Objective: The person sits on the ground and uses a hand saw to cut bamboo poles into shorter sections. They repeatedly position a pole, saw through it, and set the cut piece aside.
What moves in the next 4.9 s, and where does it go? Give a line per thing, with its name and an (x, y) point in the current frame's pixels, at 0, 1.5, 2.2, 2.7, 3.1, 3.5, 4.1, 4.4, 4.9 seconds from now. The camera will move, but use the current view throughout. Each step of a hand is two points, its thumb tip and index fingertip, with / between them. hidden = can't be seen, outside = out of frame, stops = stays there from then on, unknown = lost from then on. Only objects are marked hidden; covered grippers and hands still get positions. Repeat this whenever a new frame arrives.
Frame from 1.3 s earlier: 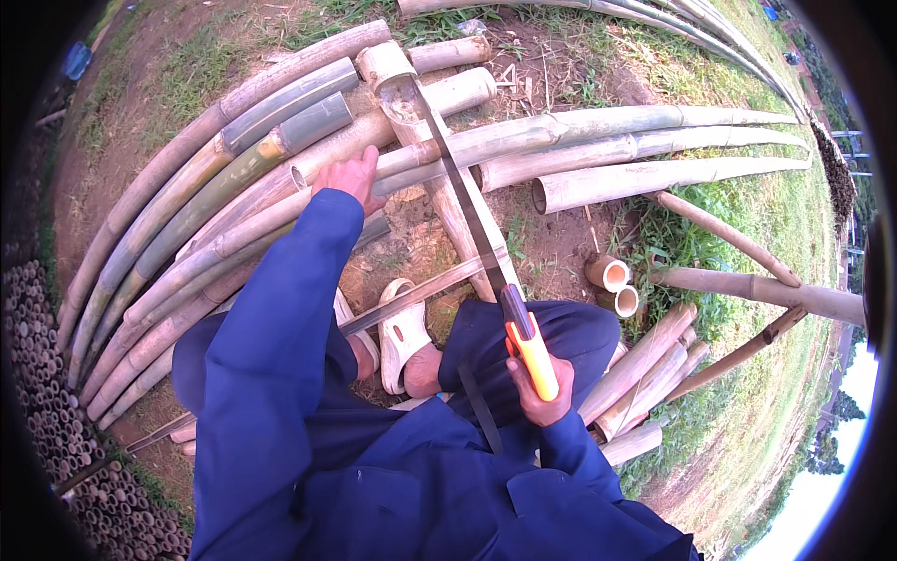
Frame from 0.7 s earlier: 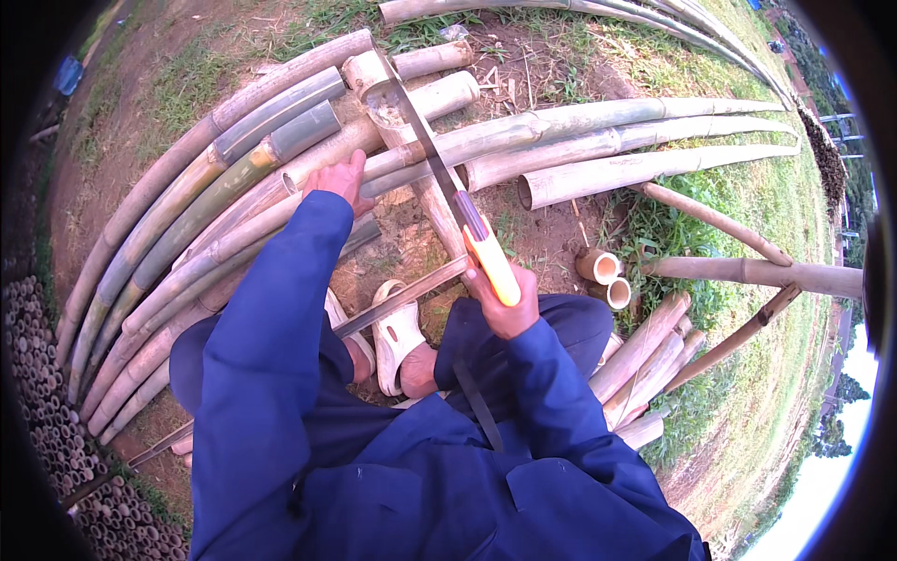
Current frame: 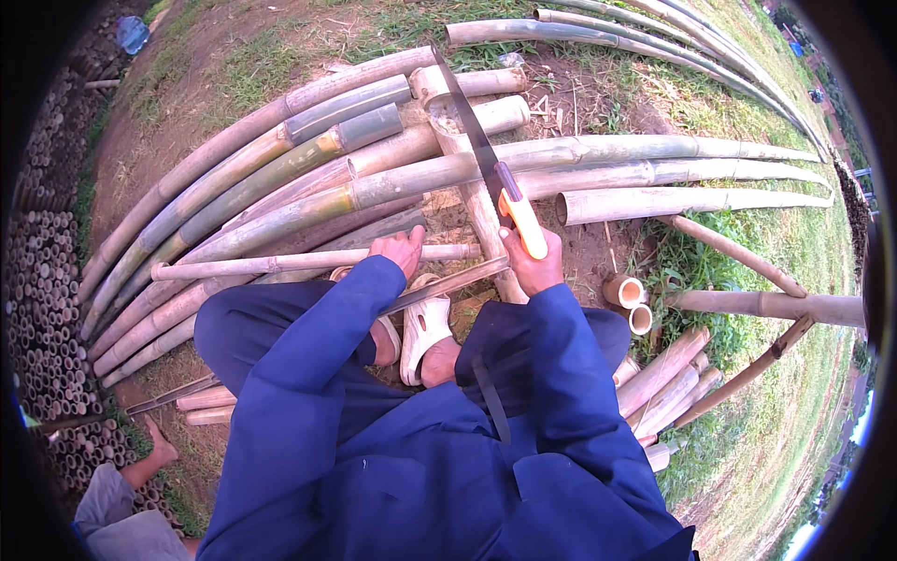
hand saw with orange handle: (491, 164) (486, 162) (512, 270) (515, 279) (510, 258) (498, 208) (489, 176) (501, 234) (509, 250)
long thick green-grey bamboo pole: (455, 168) (437, 163) (476, 154) stops
thin pale bamboo measuring stick: (320, 259) (382, 292) stops
left hand: (418, 258)/(409, 238) (419, 211)/(407, 160) (426, 199)/(420, 171) stops
right hand: (500, 230)/(505, 239) (497, 242)/(499, 241) (518, 357)/(522, 340) (520, 366)/(525, 349) (518, 350)/(522, 331) (507, 298)/(510, 292) (489, 250)/(497, 242) (510, 320)/(516, 306) (518, 337)/(523, 319)

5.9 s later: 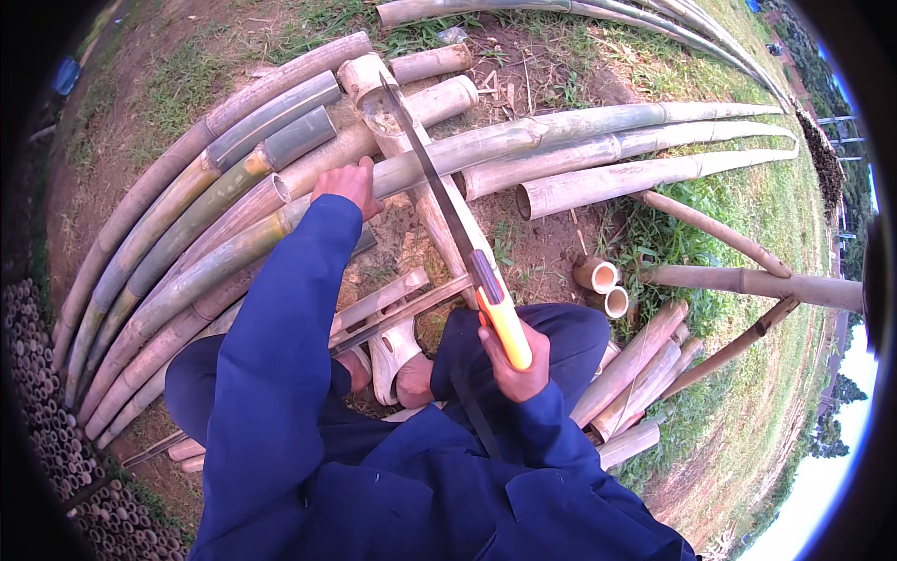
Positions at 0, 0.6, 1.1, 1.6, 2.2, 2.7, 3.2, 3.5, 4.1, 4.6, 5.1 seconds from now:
hand saw with orange handle: (461, 238) (479, 284) (457, 203) (599, 259) (589, 279) (475, 225) (461, 215) (470, 254) (461, 205) (457, 194) (459, 192)
long thick green-grey bamboo pole: (422, 163) (419, 165) (426, 162) (453, 158) (415, 171) (412, 165) (424, 166) (417, 168) (424, 165) stops
left hand: (377, 205)/(360, 176) (373, 205)/(357, 178) (379, 203)/(360, 174) (379, 211)/(365, 182) (300, 249)/(294, 204) (367, 220)/(344, 165) (394, 202)/(370, 170) stops
right hand: (484, 335)/(489, 318) (501, 382)/(505, 359) (477, 292)/(482, 278) (593, 387)/(598, 377) (592, 402)/(596, 395) (505, 327)/(509, 308) (479, 303)/(482, 293) (491, 346)/(493, 326) (479, 295)/(481, 281) stops

